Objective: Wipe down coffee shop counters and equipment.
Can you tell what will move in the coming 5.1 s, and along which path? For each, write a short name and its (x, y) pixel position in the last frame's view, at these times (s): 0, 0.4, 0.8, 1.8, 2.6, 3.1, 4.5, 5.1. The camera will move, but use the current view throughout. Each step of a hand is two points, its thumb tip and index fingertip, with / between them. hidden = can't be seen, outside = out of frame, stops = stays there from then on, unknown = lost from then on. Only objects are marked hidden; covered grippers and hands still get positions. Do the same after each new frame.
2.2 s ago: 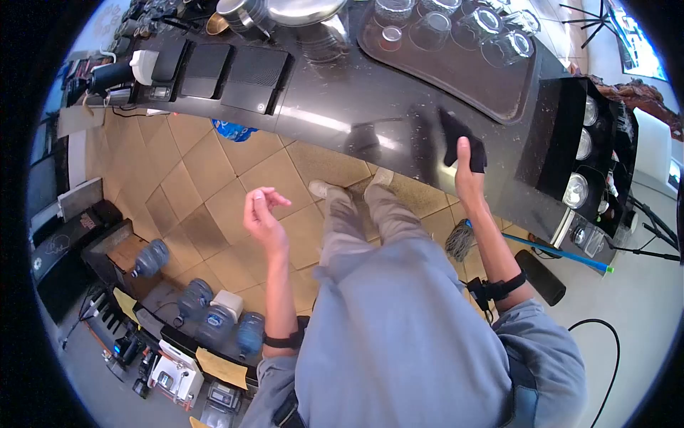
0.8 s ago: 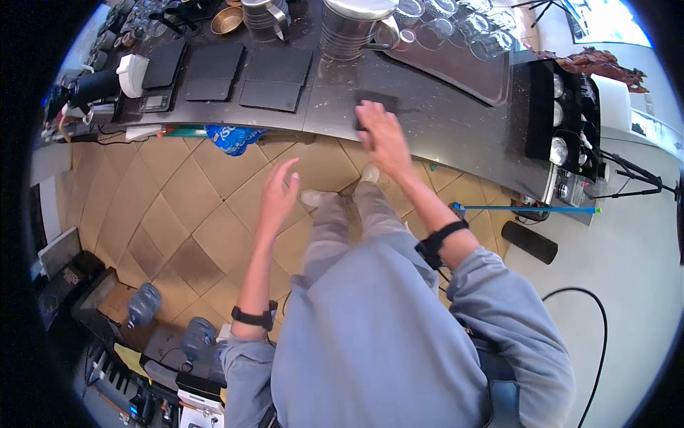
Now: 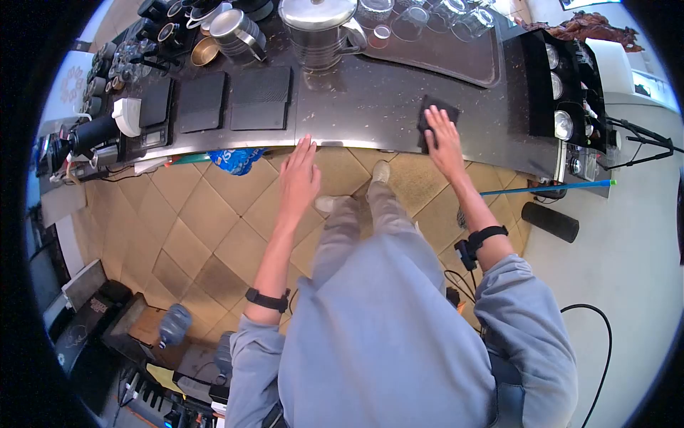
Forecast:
black cloth: (438, 121) (343, 111) (472, 128) (455, 116) (439, 119) (355, 129) (318, 119) (264, 285)
left hand: (313, 167)/(314, 144) (311, 165)/(308, 144) (316, 169)/(312, 147) (312, 163)/(315, 150) (329, 167)/(331, 165) (321, 168)/(323, 167) (325, 203)/(325, 194) (252, 298)/(248, 291)
right hand: (427, 131)/(429, 110) (333, 134)/(328, 108) (457, 131)/(462, 113) (440, 125)/(445, 105) (434, 147)/(429, 117) (374, 163)/(348, 141) (321, 145)/(303, 131) (236, 272)/(252, 271)

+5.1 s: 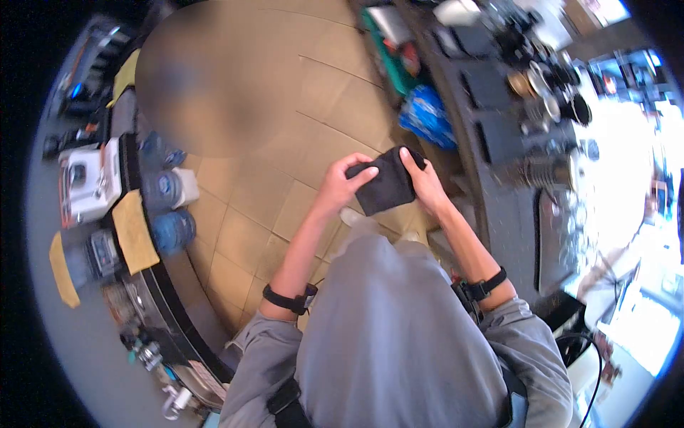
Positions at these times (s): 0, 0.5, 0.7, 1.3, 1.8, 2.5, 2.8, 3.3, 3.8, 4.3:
black cloth: (386, 181) (253, 154) (209, 150) (91, 159) (53, 188) (68, 190) stops
left hand: (375, 171)/(373, 165) (230, 157)/(235, 160) (181, 157)/(188, 161) (79, 182)/(81, 184) (47, 208)/(49, 207) (63, 202)/(64, 202) (65, 205)/(67, 205) (60, 206)/(60, 207) (59, 224)/(64, 223) (55, 185)/(60, 184)
right hand: (403, 151)/(391, 165) (232, 131)/(241, 135) (191, 130)/(199, 131) (81, 139)/(83, 138) (46, 173)/(48, 174) (65, 172)/(65, 180) (66, 176)/(66, 182) (60, 174)/(61, 176) (85, 111)/(92, 109) (189, 73)/(191, 78)

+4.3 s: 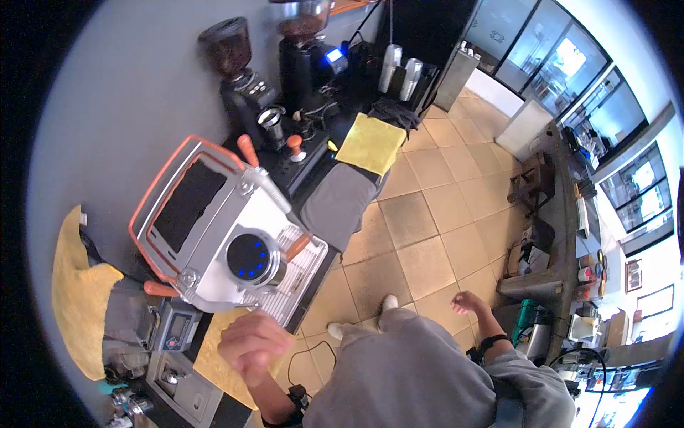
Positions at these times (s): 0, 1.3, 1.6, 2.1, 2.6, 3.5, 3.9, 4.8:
clear plastic cup stack: hidden hidden hidden hidden (419, 74) (420, 71) (420, 70) (424, 50)
left hand: (268, 352)/(279, 350) (434, 150)/(435, 152) (430, 131)/(430, 133) (424, 133)/(424, 132) (418, 111)/(418, 113) (402, 107)/(404, 109) (405, 101)/(407, 104) (408, 89)/(406, 89)
right hand: (453, 300)/(450, 305) (478, 183)/(476, 187) (452, 89)/(452, 84) (415, 80)/(405, 76) (420, 78)/(405, 79) (418, 78)/(403, 75) (420, 77)/(404, 75) (428, 57)/(408, 50)

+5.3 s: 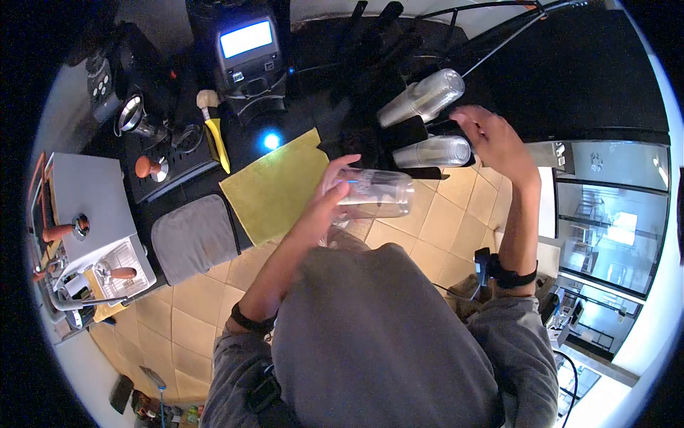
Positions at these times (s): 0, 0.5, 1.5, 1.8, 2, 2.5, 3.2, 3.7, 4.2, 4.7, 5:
clear plastic cup stack: (372, 194) (341, 187) (353, 178) (375, 185) (373, 196) (351, 186) (356, 173) (355, 193) (344, 181) (342, 170) (371, 174)
clear plastic cup: (450, 151) (452, 154) (489, 151) (386, 183) hidden hidden hidden hidden hidden hidden hidden
clear plastic cup: hidden hidden hidden (447, 149) (447, 149) (449, 154) (430, 164) hidden hidden hidden hidden
clear plastic cup: hidden hidden hidden hidden hidden hidden hidden (439, 150) (445, 152) (486, 144) (408, 174)
left hand: (347, 181)/(357, 160) (311, 179)/(322, 159) (328, 165)/(339, 149) (354, 174)/(358, 149) (345, 189)/(362, 161) (316, 172)/(338, 156) (325, 164)/(342, 148) (323, 196)/(341, 163) (301, 185)/(324, 155) (303, 174)/(321, 154) (346, 176)/(357, 147)
right hand: (454, 128)/(452, 114) (435, 166)/(426, 131) (483, 173)/(463, 121) (384, 202)/(358, 145) (448, 126)/(442, 122) (432, 167)/(429, 131) (440, 198)/(409, 137) (442, 136)/(443, 130) (431, 164)/(425, 134) (488, 166)/(467, 117) (419, 202)/(387, 145)

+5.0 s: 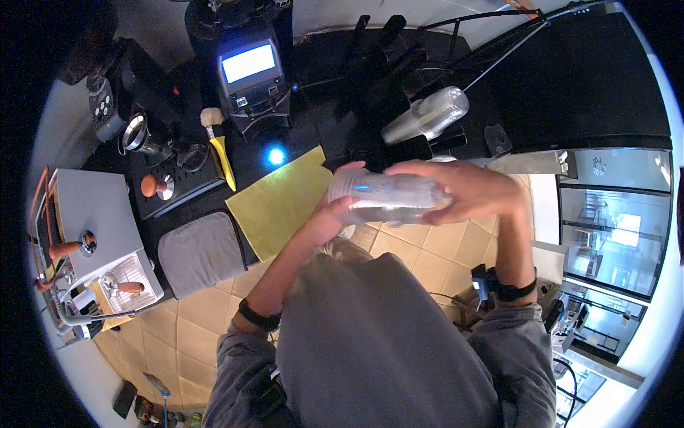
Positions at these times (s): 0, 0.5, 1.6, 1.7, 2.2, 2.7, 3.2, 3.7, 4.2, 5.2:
clear plastic cup stack: (376, 197) (350, 215) (343, 200) (342, 198) (383, 212) (446, 278) (462, 392) (445, 420) (464, 424) (483, 411)
clear plastic cup: (440, 170) (440, 171) (485, 165) (496, 176) hidden hidden hidden hidden hidden hidden
left hand: (352, 200)/(362, 168) (314, 217)/(336, 181) unknown
right hand: (424, 228)/(392, 171) (439, 171)/(441, 156) (490, 189)/(469, 141) (501, 200)/(482, 139) (403, 228)/(388, 171) (478, 303)/(501, 269) (460, 410)/(473, 393) outside/(450, 420) (467, 425)/(463, 423) (488, 409)/(482, 413)

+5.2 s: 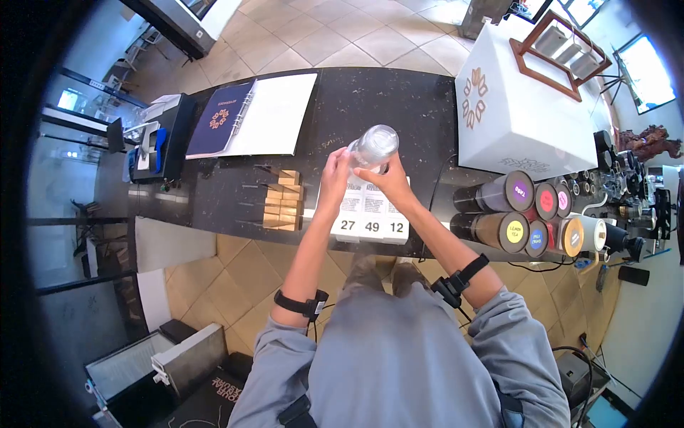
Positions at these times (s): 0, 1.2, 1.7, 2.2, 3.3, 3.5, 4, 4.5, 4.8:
clear plastic cup stack: (371, 150) (421, 149) (423, 150) (448, 198) (523, 340) (545, 365) (588, 348) (626, 294) (636, 265)
left hand: (345, 152)/(349, 150) (378, 183)/(383, 178) (381, 186)/(387, 181) (411, 209)/(420, 189) (519, 330)/(522, 317) (548, 355)/(547, 345) (590, 333)/(588, 325) (622, 285)/(620, 280) (633, 263)/(630, 255)
right hand: (356, 172)/(375, 140) (405, 157)/(435, 138) (406, 161)/(438, 140) (434, 208)/(463, 187) (508, 355)/(534, 328) (537, 375)/(553, 356) (587, 353)/(589, 342) (625, 298)/(626, 290) (635, 272)/(635, 262)

